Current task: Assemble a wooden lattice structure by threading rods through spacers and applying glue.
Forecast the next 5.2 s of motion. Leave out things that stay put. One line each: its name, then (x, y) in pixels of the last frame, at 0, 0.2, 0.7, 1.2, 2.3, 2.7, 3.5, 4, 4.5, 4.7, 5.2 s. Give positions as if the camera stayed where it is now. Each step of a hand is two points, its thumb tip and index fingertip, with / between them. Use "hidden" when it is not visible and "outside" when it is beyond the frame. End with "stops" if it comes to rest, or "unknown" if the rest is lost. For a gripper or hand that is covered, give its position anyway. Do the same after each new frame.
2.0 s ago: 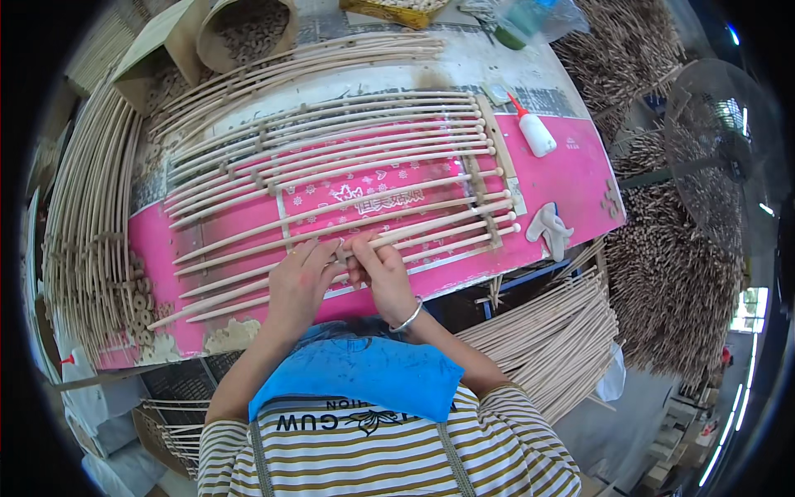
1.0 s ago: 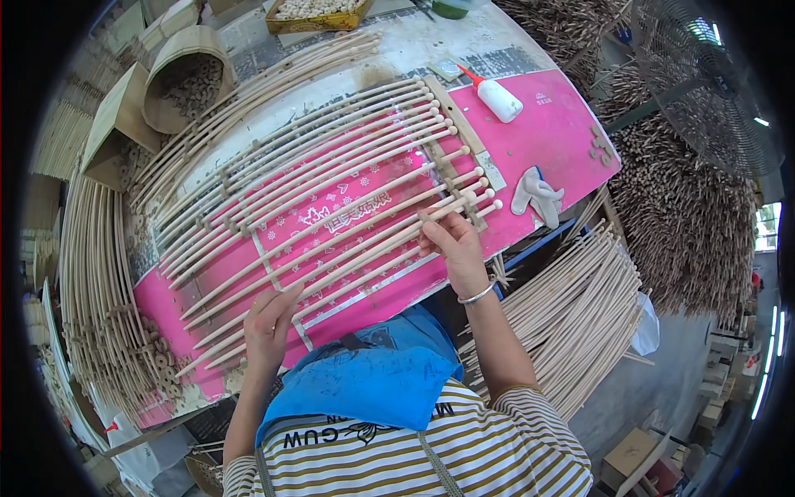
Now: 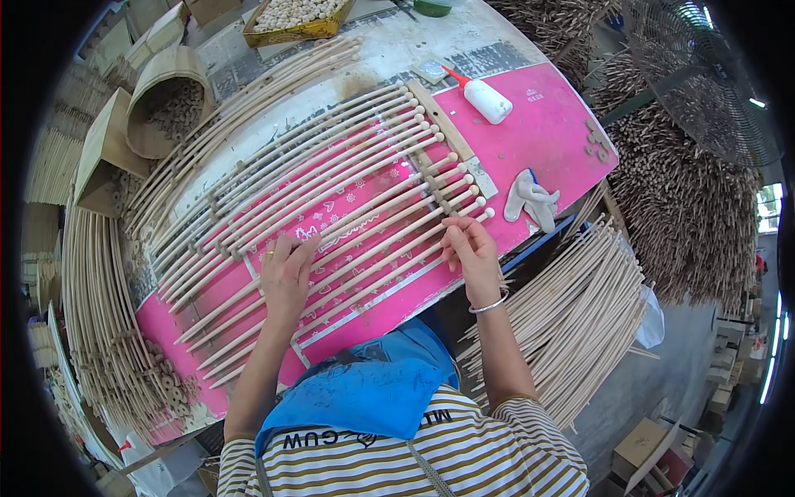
ball-tipped wooden rod with spacer: (298, 206) (298, 206) (297, 210) (316, 254) (324, 281) (316, 285) (303, 290) (305, 260) (301, 225) (306, 231) (299, 222)
left hand: (309, 255)/(315, 237) (308, 256)/(313, 236) (260, 244)/(267, 219) (242, 322)/(233, 292) (280, 326)/(279, 306) (262, 336)/(260, 319) (249, 329)/(247, 319) (256, 296)/(256, 285) (280, 243)/(282, 228) (286, 246)/(286, 228) (259, 232)/(263, 217)
right hand: (452, 227)/(444, 222) (448, 230)/(440, 225) (403, 243)/(395, 237) (322, 237)/(309, 248) (323, 278)/(317, 268) (353, 244)/(350, 237) (396, 213)/(382, 211) (413, 194)/(412, 197) (450, 197)/(444, 194) (451, 200)/(443, 197) (415, 211)/(408, 210)

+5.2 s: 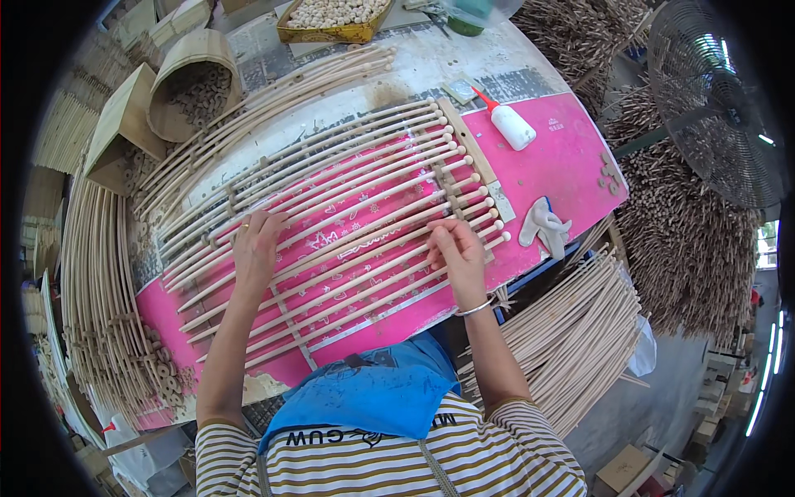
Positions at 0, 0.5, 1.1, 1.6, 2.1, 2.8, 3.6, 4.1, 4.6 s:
ball-tipped wooden rod with spacer: (309, 205) (321, 255) (323, 277) (317, 288) (316, 290) (323, 248) (321, 228) stops
left hand: (276, 231)/(282, 216) (247, 310)/(240, 278) (300, 301)/(297, 268) (283, 322)/(285, 298) (283, 316)/(287, 297) (303, 262)/(309, 247) (314, 238)/(320, 222) stops
right hand: (437, 228)/(429, 226) (366, 218)/(352, 229) (309, 294)/(304, 279) (395, 240)/(387, 222) (410, 241)/(404, 228) (464, 210)/(457, 210) (459, 209)/(458, 196) (447, 189)/(443, 170) (450, 188)/(448, 171)

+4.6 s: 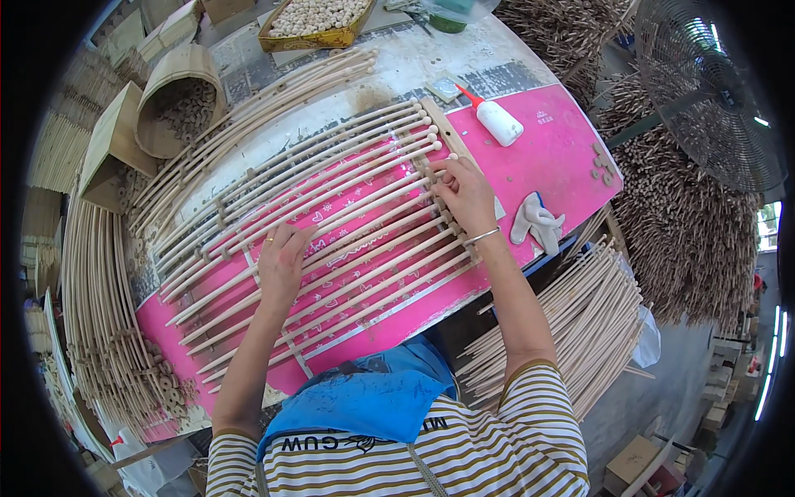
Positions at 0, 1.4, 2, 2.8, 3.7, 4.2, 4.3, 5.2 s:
ball-tipped wooden rod with spacer: (311, 230) (294, 237) hidden hidden hidden hidden hidden hidden
ball-tipped wooden rod with spacer: (296, 203) (325, 253) (330, 288) (349, 319) (364, 326) (374, 315) stops
left hand: (304, 244)/(310, 228) (240, 324)/(233, 292) (311, 320)/(302, 275) (328, 349)/(323, 305) (346, 343)/(352, 326) (366, 329)/(372, 314) stops
right hand: (438, 189)/(434, 171) (354, 231)/(341, 242) (318, 292)/(310, 293) (351, 326)/(352, 317) (469, 286)/(462, 278) (478, 262)/(477, 268) (478, 262)/(476, 266) (479, 262)/(482, 271)

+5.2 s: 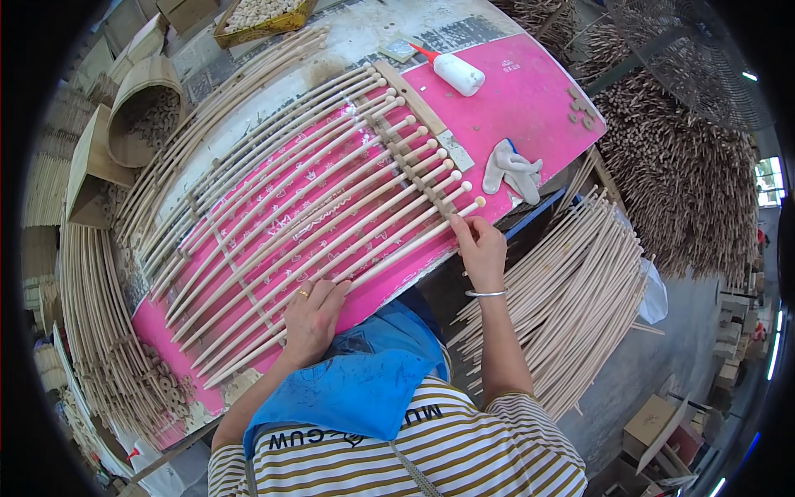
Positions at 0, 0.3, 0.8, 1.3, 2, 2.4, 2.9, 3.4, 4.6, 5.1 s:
ball-tipped wooden rod with spacer: (350, 286) (346, 289) (342, 301) stops
ball-tipped wooden rod with spacer: hidden hidden (263, 182) (263, 182) (263, 182) (263, 182) (263, 182) (267, 181) (252, 263) (262, 270)
left hand: (339, 302)/(346, 283) (337, 304)/(347, 282) (267, 236)/(261, 215) (252, 224)/(251, 212) (251, 223)/(254, 211) (250, 223)/(253, 213) (248, 221)/(249, 202) (244, 209)/(244, 200) (255, 280)/(229, 232) (236, 312)/(235, 288)
right hand: (454, 219)/(460, 229) (454, 217)/(460, 229) (469, 208)/(472, 219) (413, 125)/(407, 109) (390, 130)/(381, 120) (396, 130)/(386, 121) (423, 106)/(418, 100) (389, 108)/(385, 104) (256, 240)/(253, 249) (300, 221)/(292, 215)

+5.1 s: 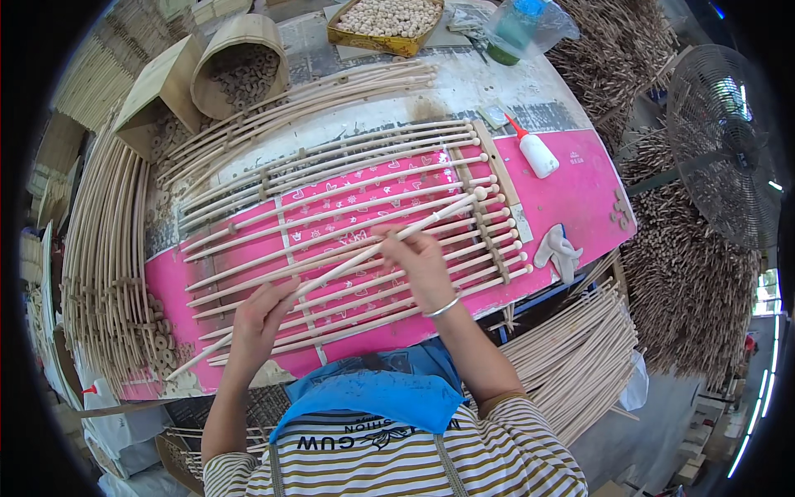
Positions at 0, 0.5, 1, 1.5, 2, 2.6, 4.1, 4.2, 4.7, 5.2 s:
ball-tipped wooden rod with spacer: (330, 273) (325, 278) (336, 258) (339, 215) (350, 201) (344, 211) hidden hidden hidden hidden
ball-tipped wooden rod with spacer: (330, 194) (330, 194) (330, 194) (330, 194) (330, 194) (339, 176) (341, 261) (336, 259) (331, 261) (335, 252)
left hand: (288, 304)/(295, 281) (279, 308)/(285, 290) (287, 288)/(294, 271) (309, 232)/(319, 217) (335, 213)/(345, 200) (311, 193)/(325, 177) (312, 284)/(318, 245) (303, 286)/(311, 254) (296, 285)/(305, 266) (299, 268)/(307, 250)
right hand: (384, 242)/(375, 233) (429, 232)/(419, 216) (441, 223)/(434, 223) (454, 204)/(444, 218) (461, 212)/(449, 218) (423, 213)/(414, 209) (386, 239)/(375, 230) (418, 223)/(405, 217) (438, 223)/(429, 216) (439, 210)/(431, 212)

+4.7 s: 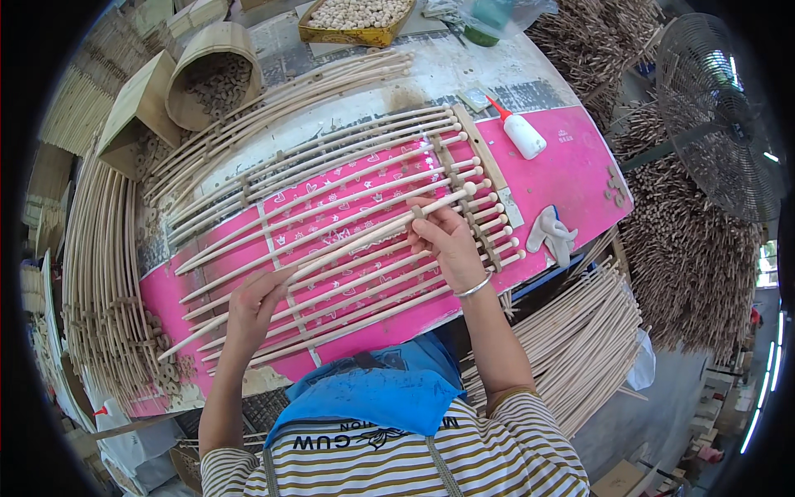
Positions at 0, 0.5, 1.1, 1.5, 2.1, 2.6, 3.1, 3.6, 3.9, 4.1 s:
ball-tipped wooden rod with spacer: (318, 262) (322, 251) (326, 195) (320, 201) (320, 201) hidden hidden hidden hidden hidden
ball-tipped wooden rod with spacer: hidden (318, 169) (318, 169) (317, 172) (310, 175) (295, 203) (306, 219) (307, 233) (299, 243) (298, 243)
left hand: (283, 290)/(290, 270) (284, 273)/(292, 254) (320, 199)/(327, 188) (280, 196)/(288, 178) (273, 195)/(281, 183) (252, 221)/(257, 211) (238, 281)/(238, 264) (282, 259)/(280, 220) (267, 273)/(273, 253) (266, 272)/(272, 252)
right hand: (420, 215)/(412, 208) (421, 201)/(414, 204) (473, 176)/(460, 182) (445, 200)/(434, 202) (375, 211)/(367, 212) (325, 184)/(319, 188) (322, 200)/(312, 208) (314, 226)/(311, 221) (386, 183)/(381, 181) (394, 181)/(390, 179)

